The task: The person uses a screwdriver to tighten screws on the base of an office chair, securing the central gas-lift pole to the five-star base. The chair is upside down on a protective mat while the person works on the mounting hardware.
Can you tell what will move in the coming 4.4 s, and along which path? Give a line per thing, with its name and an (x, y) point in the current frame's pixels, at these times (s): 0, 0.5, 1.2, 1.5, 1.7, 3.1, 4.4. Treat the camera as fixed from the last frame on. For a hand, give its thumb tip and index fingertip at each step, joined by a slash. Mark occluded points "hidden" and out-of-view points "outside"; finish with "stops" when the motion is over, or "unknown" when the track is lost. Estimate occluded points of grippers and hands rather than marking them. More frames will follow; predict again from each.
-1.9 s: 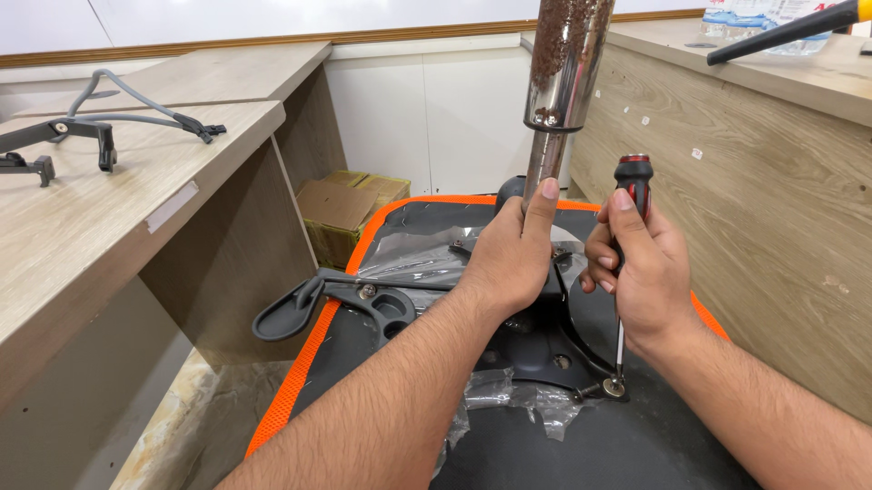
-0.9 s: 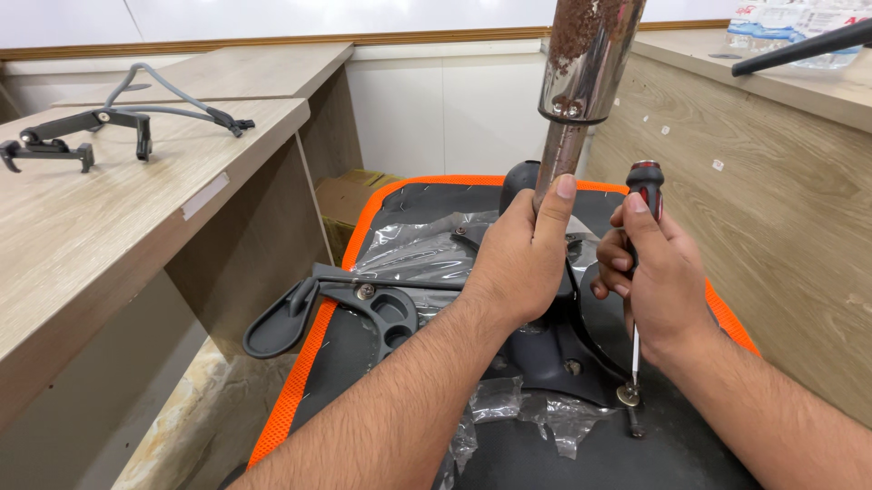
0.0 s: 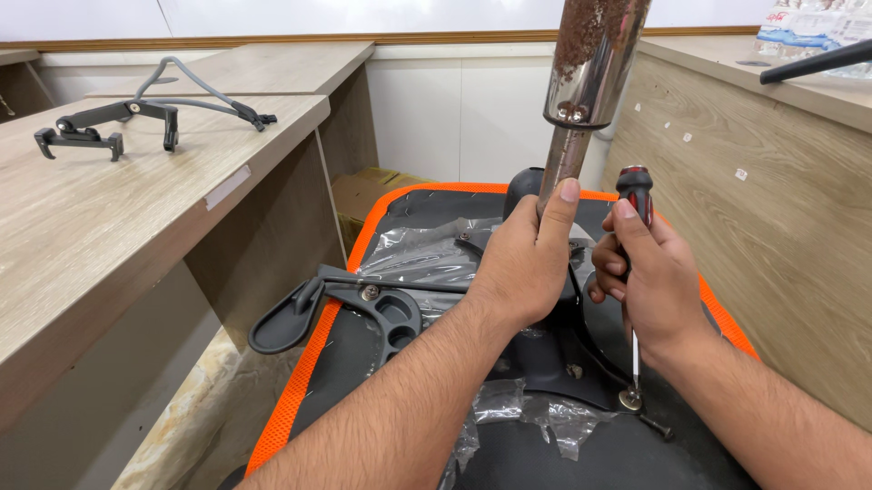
red and black screwdriver: (634, 242) (634, 245) (683, 259) (695, 253) (685, 250) (691, 248) (663, 254)
left hand: (569, 185)/(562, 231) (567, 188)/(567, 240) (640, 360)/(627, 340) (647, 408)/(632, 379) (662, 419)/(637, 384) (660, 413)/(634, 384) (650, 416)/(635, 390)
right hand: (625, 205)/(609, 232) (660, 196)/(596, 217) (720, 216)/(662, 208) (694, 208)/(688, 213) (679, 212)/(675, 213) (671, 211)/(681, 193) (627, 234)/(669, 216)

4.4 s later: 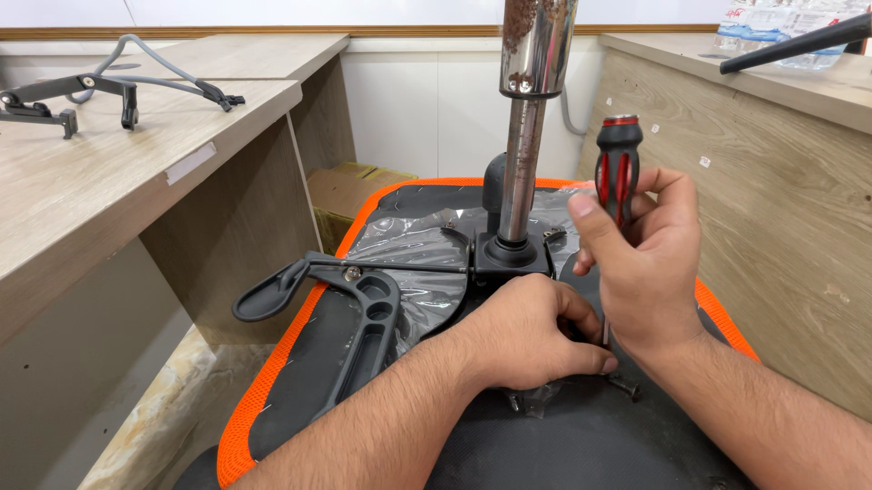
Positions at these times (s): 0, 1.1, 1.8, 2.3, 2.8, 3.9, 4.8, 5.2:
left hand: (607, 373)/(596, 352) (611, 369)/(593, 351) (607, 365)/(603, 338) (608, 370)/(613, 337) (605, 370)/(609, 337) (608, 365)/(604, 341) (604, 363)/(598, 341) (598, 365)/(593, 340)
right hand: (582, 198)/(621, 182) (602, 184)/(618, 184) (656, 168)/(609, 178) (629, 170)/(603, 175) (616, 171)/(610, 176) (626, 165)/(595, 183) (618, 176)/(608, 172) (651, 178)/(606, 170)

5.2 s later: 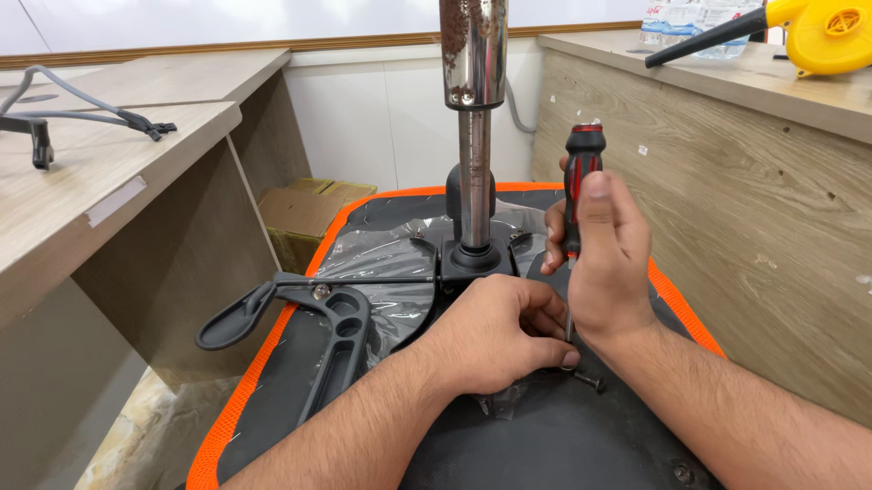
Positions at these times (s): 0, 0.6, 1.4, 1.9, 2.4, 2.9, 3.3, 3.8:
red and black screwdriver: (576, 226) (576, 226) (557, 229) (558, 229) (561, 234) (567, 234) stops
right hand: (596, 177)/(556, 172) (592, 177)/(556, 179) (540, 195)/(563, 181) (558, 189)/(554, 182) (585, 179)/(548, 205) (579, 180)/(550, 185) (583, 176)/(560, 186) (595, 178)/(562, 195)

